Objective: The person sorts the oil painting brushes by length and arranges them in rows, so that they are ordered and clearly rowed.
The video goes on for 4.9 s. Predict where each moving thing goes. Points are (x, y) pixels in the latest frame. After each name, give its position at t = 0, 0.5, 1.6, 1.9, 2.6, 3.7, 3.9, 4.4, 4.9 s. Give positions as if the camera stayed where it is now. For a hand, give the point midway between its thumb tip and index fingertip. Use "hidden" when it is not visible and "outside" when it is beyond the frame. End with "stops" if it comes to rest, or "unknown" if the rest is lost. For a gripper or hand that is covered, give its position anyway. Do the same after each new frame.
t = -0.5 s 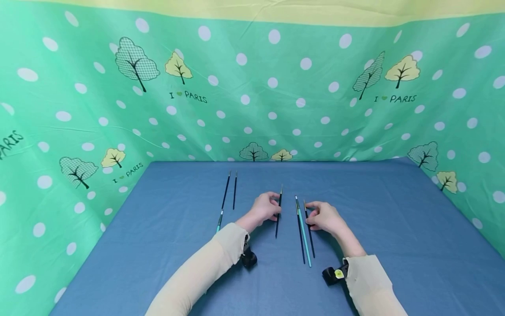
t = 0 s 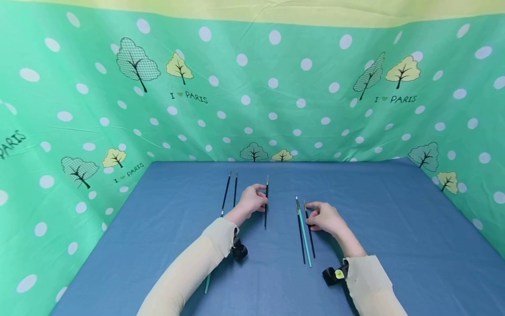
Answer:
short black paintbrush: (267, 203) (255, 197) (241, 190) stops
left hand: (264, 194) (251, 188) (238, 182) (238, 183) (240, 185) (252, 187) (261, 192) (279, 206) (293, 217)

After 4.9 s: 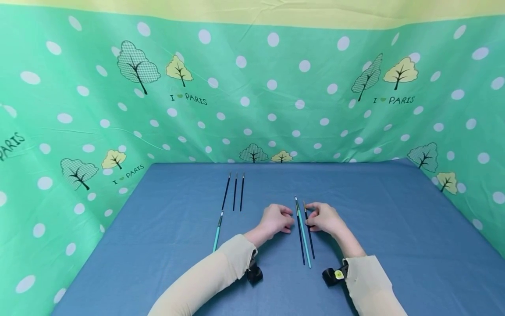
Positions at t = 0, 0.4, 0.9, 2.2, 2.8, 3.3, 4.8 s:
short black paintbrush: (301, 237) (301, 237) (300, 235) (293, 228) (288, 224) (285, 221) (256, 197)
left hand: (292, 217) (298, 220) (298, 220) (294, 214) (290, 211) (288, 209) (253, 187)

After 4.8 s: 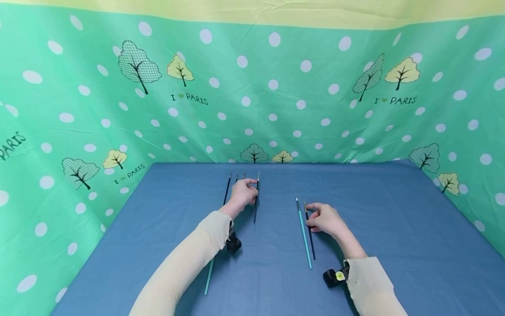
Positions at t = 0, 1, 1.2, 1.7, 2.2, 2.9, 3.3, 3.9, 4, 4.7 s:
left hand: (254, 187) (248, 182) (248, 184) (248, 184) (249, 184) (270, 199) (288, 211) (301, 221) stops

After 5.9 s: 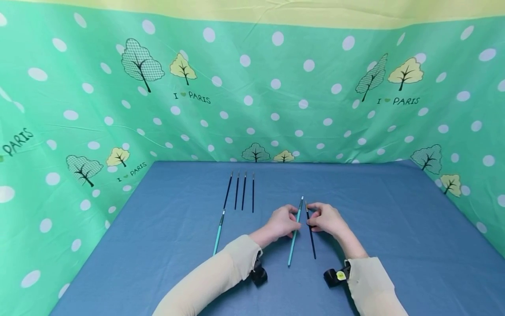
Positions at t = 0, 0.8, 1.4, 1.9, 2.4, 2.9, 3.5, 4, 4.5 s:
long teal paintbrush: (296, 231) (279, 233) (263, 236) (246, 242) (233, 248) (224, 250) stops
short black paintbrush: (310, 230) (310, 230) (310, 230) (310, 230) (310, 230) (310, 230) (310, 230) (310, 229) (300, 224)
left hand: (298, 219) (280, 219) (262, 222) (245, 227) (231, 234) (222, 236) (225, 238) stops

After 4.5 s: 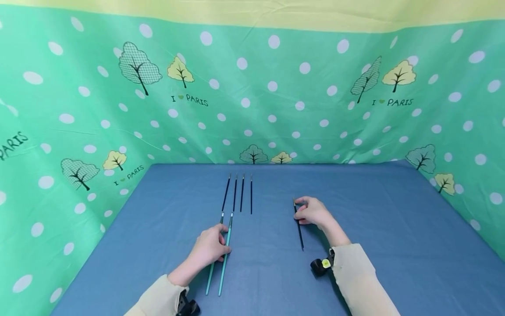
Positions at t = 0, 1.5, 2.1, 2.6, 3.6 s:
short black paintbrush: (298, 225) (265, 199) (262, 194) stops
right hand: (293, 210) (262, 189) (258, 184) (255, 183) (260, 187)

